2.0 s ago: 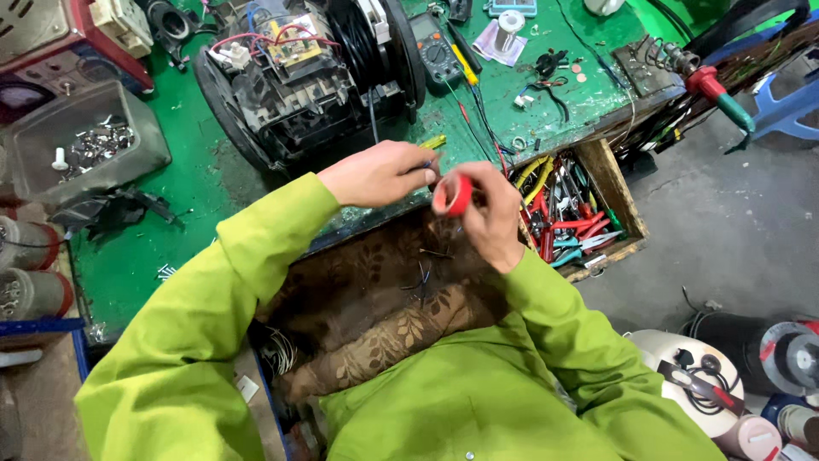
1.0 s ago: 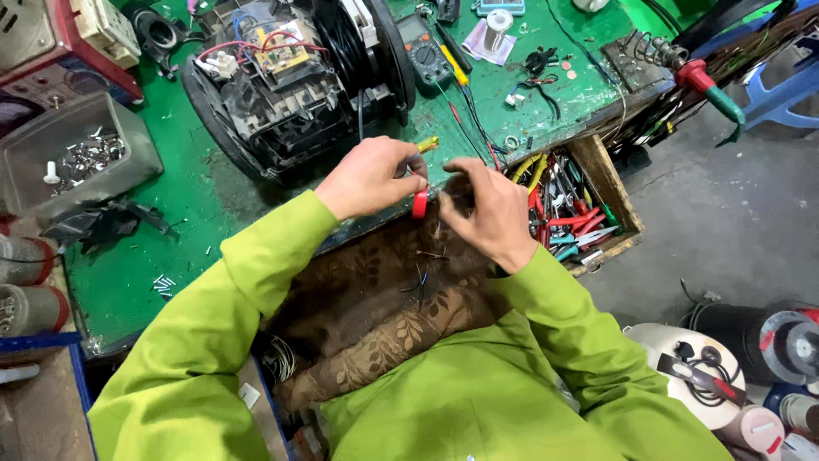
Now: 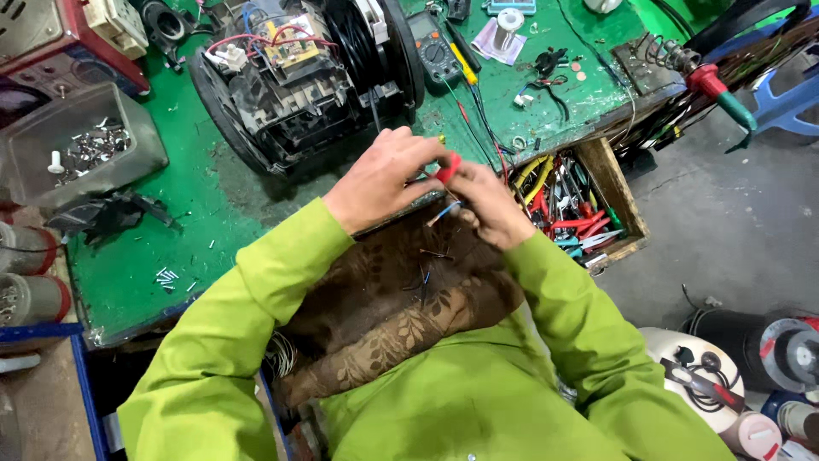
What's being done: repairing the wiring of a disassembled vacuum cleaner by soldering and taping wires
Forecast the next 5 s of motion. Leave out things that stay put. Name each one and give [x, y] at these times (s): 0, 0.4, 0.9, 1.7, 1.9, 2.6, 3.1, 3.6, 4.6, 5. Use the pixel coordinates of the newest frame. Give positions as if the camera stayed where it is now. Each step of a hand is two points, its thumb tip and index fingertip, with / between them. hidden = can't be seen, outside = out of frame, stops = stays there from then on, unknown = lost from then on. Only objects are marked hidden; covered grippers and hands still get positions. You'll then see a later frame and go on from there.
red electrical tape roll: [448, 168] [424, 203] [429, 210] [429, 195] [419, 199] [432, 209] [415, 240] [429, 203] [416, 241] [424, 238]
black power cord with spliced wires: [377, 119] [370, 121] [369, 126] [372, 117] [365, 115] [388, 154] [390, 167] [395, 163] [390, 168] [397, 160]
left hand: [445, 184]/[445, 165] [430, 184]/[422, 173] [433, 180]/[423, 182] [440, 188]/[430, 176] [428, 184]/[420, 170] [400, 205]/[390, 173] [424, 260]/[409, 252] [428, 215]/[421, 198] [430, 215]/[426, 215] [433, 208]/[428, 211]
right hand: [440, 168]/[440, 175] [446, 181]/[451, 164] [436, 203]/[434, 186] [437, 180]/[442, 202] [447, 180]/[433, 166] [446, 187]/[443, 188] [426, 211]/[430, 208] [437, 227]/[436, 219] [438, 222]/[437, 217] [449, 222]/[448, 207]

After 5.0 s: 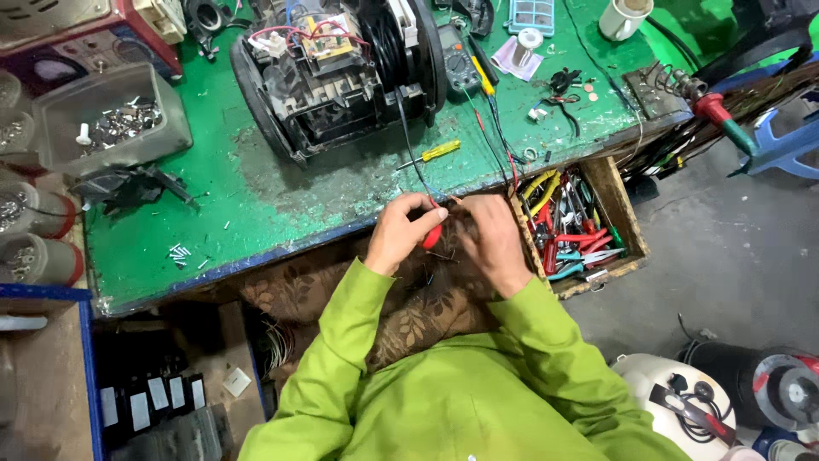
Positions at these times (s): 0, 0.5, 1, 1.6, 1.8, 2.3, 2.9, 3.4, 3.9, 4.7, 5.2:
red electrical tape roll: [433, 236] [436, 243] [470, 213] [456, 199] [451, 199] [439, 189] [437, 205] [436, 217] [428, 225] [446, 197] [441, 200]
black power cord with spliced wires: [413, 159] [413, 154] [409, 159] [409, 165] [409, 165] [405, 165] [409, 153] [411, 154] [416, 162] [413, 149] [410, 140]
left hand: [443, 208]/[438, 210] [442, 203]/[436, 213] [433, 203]/[440, 204] [437, 212]/[433, 209] [433, 210]/[430, 205] [430, 208]/[424, 202] [434, 214]/[435, 192] [432, 227]/[433, 214] [414, 212]/[434, 213] [444, 211]/[448, 205] [443, 210]/[436, 193]
right hand: [458, 223]/[458, 207] [441, 230]/[431, 220] [470, 203]/[477, 193] [453, 187]/[458, 176] [446, 190]/[453, 176] [442, 218]/[446, 205] [445, 214]/[444, 204] [443, 218]/[447, 213] [448, 221]/[448, 211] [450, 217]/[456, 217] [450, 206]/[451, 197]

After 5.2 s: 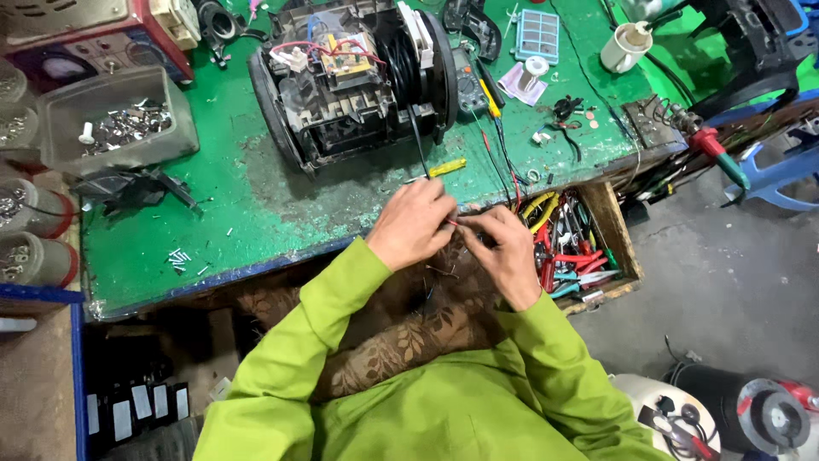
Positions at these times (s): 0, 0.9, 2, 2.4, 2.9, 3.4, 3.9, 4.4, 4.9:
red electrical tape roll: [453, 221] [445, 225] [455, 226] [445, 225] [438, 239] [457, 227] [476, 215] stops
black power cord with spliced wires: [424, 160] [436, 174] [436, 172] [434, 170] [429, 173] [433, 168] stops
left hand: [452, 229]/[447, 213] [444, 228]/[437, 230] [472, 234]/[473, 209] [466, 226]/[465, 216] [459, 220]/[457, 226] [462, 218]/[455, 212] [450, 212]/[460, 214] [460, 218]/[455, 213] [459, 218]/[453, 214]

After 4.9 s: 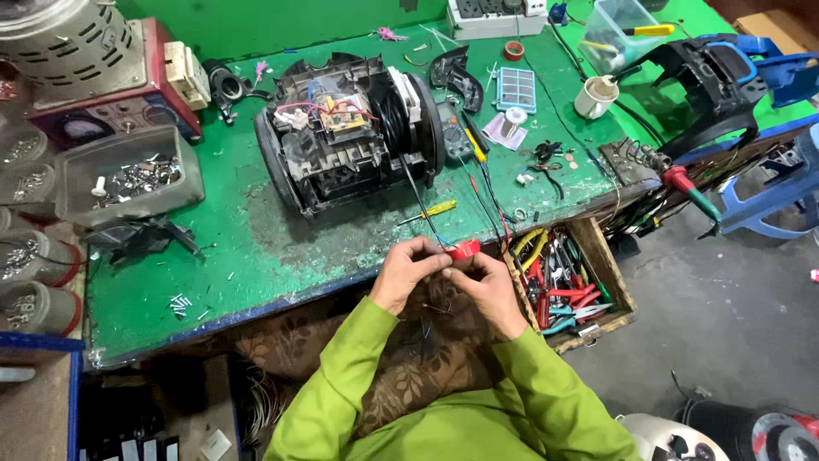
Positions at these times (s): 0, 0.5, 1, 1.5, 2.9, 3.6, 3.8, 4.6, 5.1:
red electrical tape roll: [463, 251] [457, 248] [456, 242] [441, 247] [573, 180] stops
left hand: [450, 258]/[444, 254] [446, 258]/[441, 256] [439, 251]/[436, 250] [427, 245]/[431, 238] [421, 239]/[415, 223] [437, 245]/[433, 243] [436, 245]/[427, 249] [443, 244]/[436, 245] [432, 248]/[431, 222]
right hand: [443, 270]/[451, 268] [458, 255]/[464, 226] [443, 253]/[457, 248] [430, 258]/[438, 246] [496, 219]/[497, 203] [447, 267]/[449, 263] [446, 270]/[447, 265] [443, 274]/[446, 268] [439, 277]/[439, 263]

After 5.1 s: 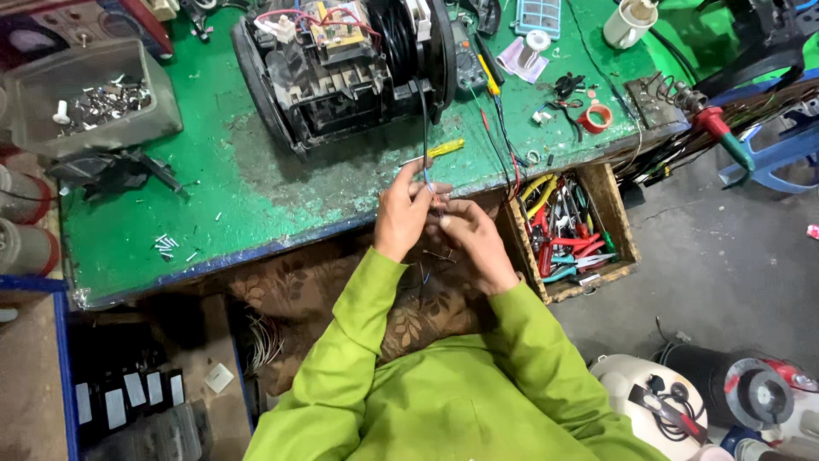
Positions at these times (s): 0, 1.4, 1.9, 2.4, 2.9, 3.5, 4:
black power cord with spliced wires: [425, 151] [434, 172] [435, 164] [426, 124] [424, 125] [426, 125] [425, 117]
left hand: [436, 188]/[437, 160] [435, 221]/[433, 214] [451, 193]/[446, 190] [456, 184]/[459, 177] [454, 186]/[455, 178] [458, 173]/[463, 168] [462, 162]/[464, 156]
right hand: [442, 220]/[443, 206] [439, 224]/[443, 214] [454, 217]/[456, 209] [468, 209]/[470, 202] [468, 198]/[472, 194] [471, 185]/[474, 180] [472, 188]/[474, 179]

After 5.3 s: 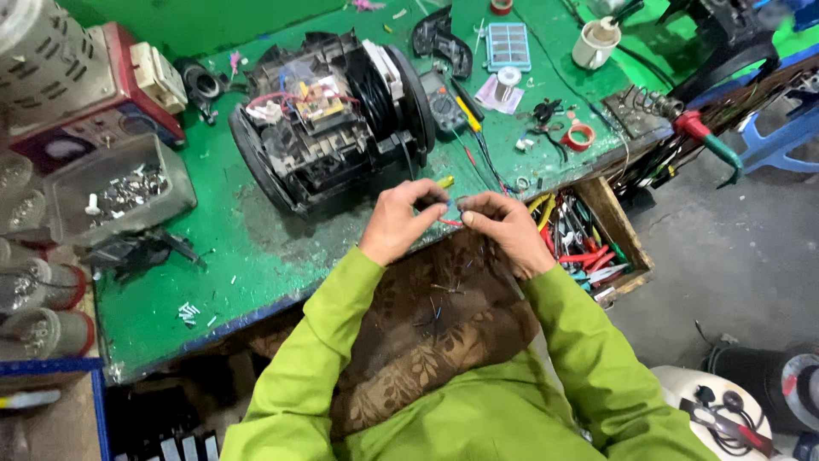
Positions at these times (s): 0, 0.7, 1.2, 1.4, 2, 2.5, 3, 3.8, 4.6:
black power cord with spliced wires: [409, 166] [410, 167] [411, 164] [412, 167] [410, 171] [412, 173] [407, 172] [407, 185] [401, 172]
left hand: [445, 207]/[447, 199] [451, 209]/[452, 199] [450, 204]/[452, 202] [449, 215]/[450, 210] [445, 213]/[447, 208] [445, 226]/[449, 222] [441, 226]/[439, 219] [432, 235]/[435, 230] [434, 221]/[432, 199]
right hand: [458, 216]/[459, 202] [457, 205]/[460, 196] [462, 208]/[459, 197] [454, 225]/[453, 216] [444, 227]/[446, 212] [462, 230]/[451, 232] [449, 235]/[452, 227] [443, 237]/[437, 236] [449, 218]/[451, 213]

